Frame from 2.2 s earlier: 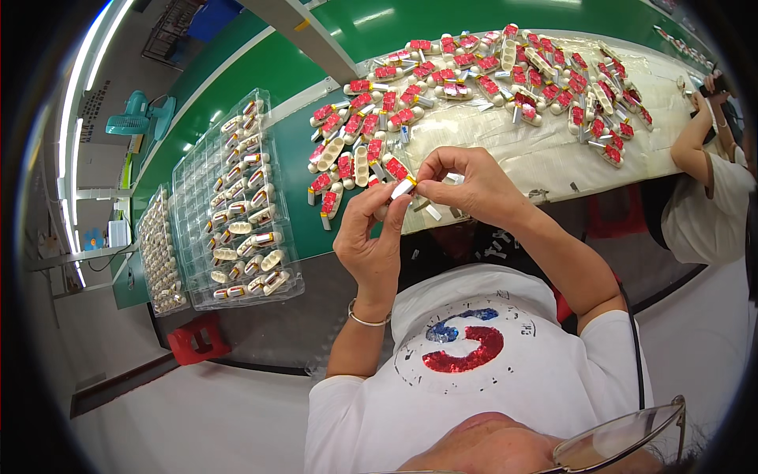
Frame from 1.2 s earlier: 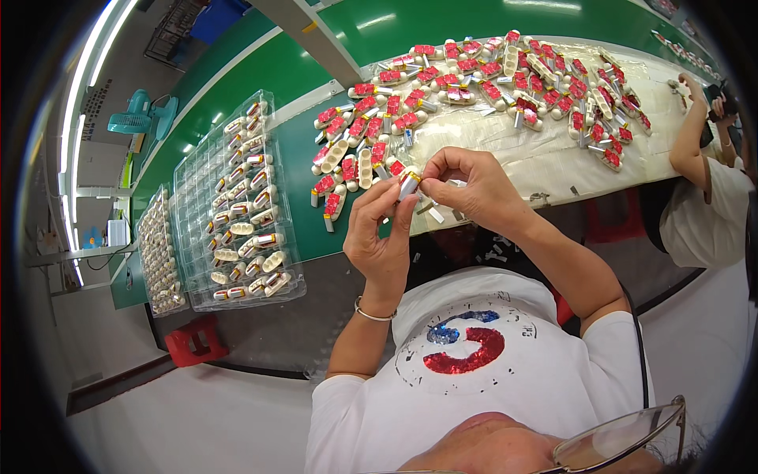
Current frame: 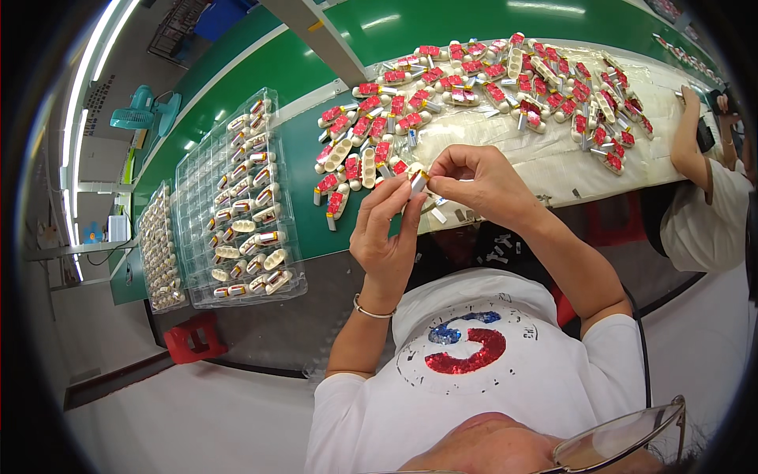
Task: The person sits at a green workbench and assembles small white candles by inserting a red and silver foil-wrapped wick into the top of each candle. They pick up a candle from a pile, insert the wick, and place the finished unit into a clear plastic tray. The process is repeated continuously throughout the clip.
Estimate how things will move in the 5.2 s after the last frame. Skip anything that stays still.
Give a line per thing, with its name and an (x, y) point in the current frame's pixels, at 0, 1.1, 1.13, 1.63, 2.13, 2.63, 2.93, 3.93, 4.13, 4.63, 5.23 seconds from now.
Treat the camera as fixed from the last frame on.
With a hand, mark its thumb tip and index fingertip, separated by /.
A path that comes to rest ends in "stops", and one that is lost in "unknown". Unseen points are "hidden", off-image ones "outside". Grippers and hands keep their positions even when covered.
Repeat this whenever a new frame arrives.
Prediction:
white candle with red and silver foil: (416, 181) (416, 185) (415, 189) (272, 204) (211, 209) hidden hidden hidden hidden hidden hidden
white candle with red and silver foil: (533, 120) (533, 120) (533, 120) (524, 119) (515, 119) (509, 125) (478, 140) (432, 173) (437, 195) (434, 208) (434, 212)
left hand: (421, 197)/(408, 184) (419, 205)/(409, 184) (420, 208)/(411, 187) (279, 205)/(271, 195) (209, 216)/(210, 204) (232, 178)/(232, 167) (468, 200)/(473, 191) (420, 163)/(437, 149) (430, 177)/(448, 174) (436, 197)/(439, 188) (424, 195)/(431, 193)
right hand: (434, 183)/(436, 185) (425, 189)/(418, 177) (425, 191)/(419, 179) (477, 147)/(469, 129) (520, 144)/(515, 118) (518, 137)/(517, 112) (490, 149)/(493, 119) (440, 205)/(441, 172) (458, 199)/(451, 174) (450, 187)/(435, 178) (459, 194)/(439, 186)

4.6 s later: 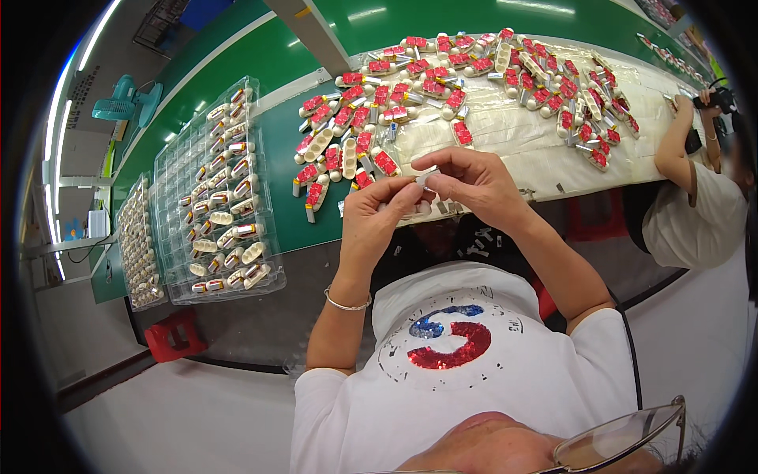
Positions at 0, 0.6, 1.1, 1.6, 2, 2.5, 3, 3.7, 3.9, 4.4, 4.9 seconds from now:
white candle with red and silver foil: (417, 199) (419, 203) (417, 204) (411, 203) (423, 201) (421, 176) (408, 183) (408, 188) (411, 192) (430, 184) (430, 176)
left hand: (419, 188)/(421, 180) (407, 186)/(413, 184) (408, 182)/(416, 186) (401, 179)/(415, 177) (406, 175)/(423, 169) (427, 197)/(415, 164) (423, 200)/(409, 166) (420, 200)/(411, 169) (418, 204)/(412, 173) (409, 187)/(410, 172) (391, 179)/(398, 167)
right hand: (434, 178)/(418, 168) (442, 186)/(422, 177) (440, 185)/(432, 181) (447, 191)/(439, 174) (436, 180)/(427, 166) (449, 174)/(446, 153) (435, 194)/(428, 173) (442, 195)/(422, 171) (443, 202)/(424, 175) (434, 201)/(420, 165) (434, 192)/(440, 177)

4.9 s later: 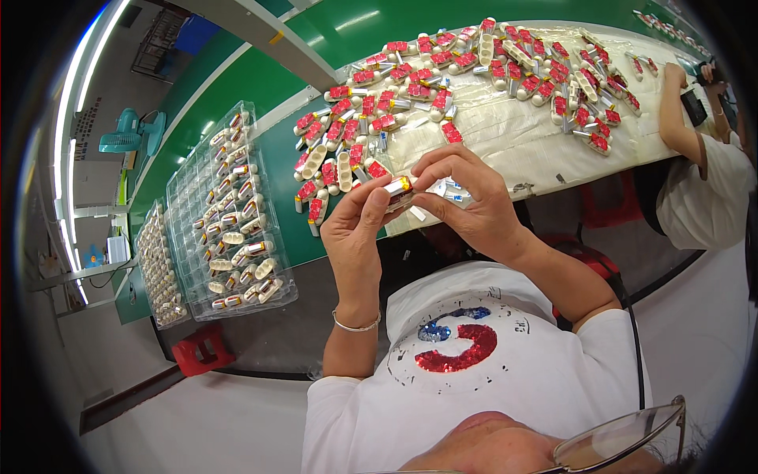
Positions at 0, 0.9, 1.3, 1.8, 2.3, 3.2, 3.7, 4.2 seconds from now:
white candle with red and silver foil: (398, 191) (400, 191) (399, 196) (210, 238) (208, 199) hidden hidden hidden
white candle with red and silver foil: (452, 134) (452, 134) (452, 134) (462, 141) (481, 133) (402, 187) (404, 201) (403, 201)
left hand: (376, 192)/(384, 179) (403, 208)/(395, 189) (407, 209)/(397, 186) (211, 243)/(206, 239) (202, 205)/(203, 198) (420, 189)/(425, 169) (399, 184)/(411, 178) (396, 182)/(407, 178)
right hand: (418, 201)/(423, 185) (416, 195)/(404, 173) (415, 190)/(407, 177) (475, 134)/(455, 118) (486, 122)/(475, 113) (431, 171)/(425, 166) (431, 179)/(407, 171) (431, 181)/(408, 172)

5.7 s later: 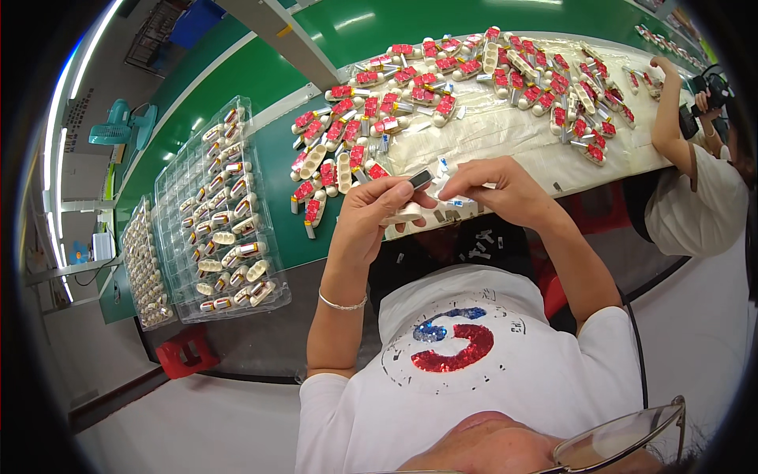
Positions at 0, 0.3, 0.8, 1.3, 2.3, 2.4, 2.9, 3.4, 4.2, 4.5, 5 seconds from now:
white candle with red and silver foil: (406, 209) (417, 214) (402, 193) (394, 197) (396, 184) (397, 183) (399, 189) (394, 194) (385, 197) (272, 185) (202, 177)
white candle with red and silver foil: (444, 109) (444, 109) (444, 109) (444, 109) (444, 109) (444, 109) (444, 109) (444, 109) (444, 109) (444, 109) (446, 125)
left hand: (404, 186)/(419, 186) (409, 187)/(429, 185) (419, 204)/(400, 170) (410, 209)/(394, 175) (380, 188)/(380, 170) (381, 189)/(380, 170) (389, 198)/(386, 176) (400, 207)/(389, 180) (394, 204)/(385, 182) (264, 192)/(264, 179) (200, 184)/(198, 174)
right hand: (458, 201)/(446, 195) (436, 190)/(421, 167) (437, 192)/(426, 170) (431, 202)/(409, 174) (433, 194)/(419, 161) (432, 195)/(418, 162) (422, 196)/(413, 172) (422, 198)/(411, 175) (400, 195)/(390, 173) (466, 117)/(437, 95) (469, 120)/(445, 102)

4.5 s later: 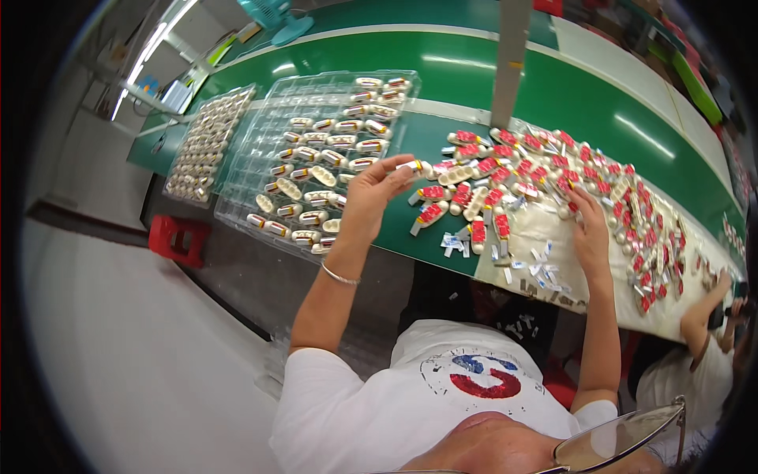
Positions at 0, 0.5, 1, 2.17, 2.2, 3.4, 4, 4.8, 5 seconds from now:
white candle with red and silver foil: (413, 169) (329, 111) (331, 110) hidden hidden hidden hidden hidden hidden
white candle with red and silver foil: (568, 207) (563, 219) (553, 219) (530, 261) (530, 262) (523, 264) (524, 252) (525, 256) (528, 273)
left hand: (405, 170)/(409, 159) (323, 116)/(327, 107) (325, 113)/(331, 107) (532, 250)/(534, 248) (532, 251)/(534, 250) (530, 252)/(531, 255) (534, 251)/(535, 244) (525, 238)/(532, 238) (529, 247)/(538, 254)
right hand: (580, 223)/(572, 193) (580, 226)/(573, 202) (573, 228)/(572, 218) (551, 267)/(547, 246) (552, 267)/(547, 247) (563, 241)/(552, 239) (548, 257)/(543, 253) (549, 261)/(545, 247) (547, 266)/(549, 243)

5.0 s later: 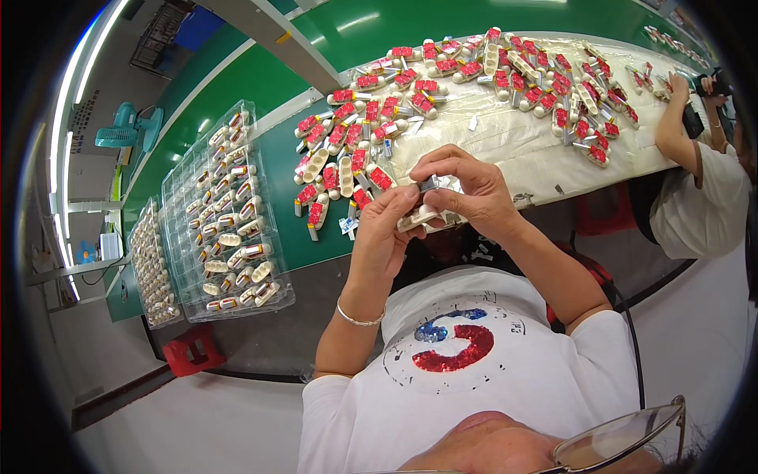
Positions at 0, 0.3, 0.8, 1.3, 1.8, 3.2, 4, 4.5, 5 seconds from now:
white candle with red and silver foil: (418, 216) (414, 193) (400, 193) (396, 203) (405, 207) (380, 194) (202, 162) hidden hidden
white candle with red and silver foil: (423, 104) (423, 104) (423, 104) (423, 104) (423, 104) (423, 104) (440, 137) (415, 135) (426, 183)
left hand: (405, 189)/(422, 187) (412, 204)/(416, 180) (415, 205)/(402, 174) (412, 214)/(403, 182) (419, 216)/(413, 189) (383, 206)/(375, 184) (201, 168)/(200, 161) (233, 141)/(234, 130) (434, 180)/(441, 169)
right hand: (429, 198)/(416, 174) (437, 183)/(425, 155) (432, 205)/(416, 174) (430, 206)/(413, 189) (441, 209)/(420, 194) (412, 185)/(404, 171) (453, 127)/(443, 119) (440, 117)/(428, 108) (447, 176)/(437, 169)

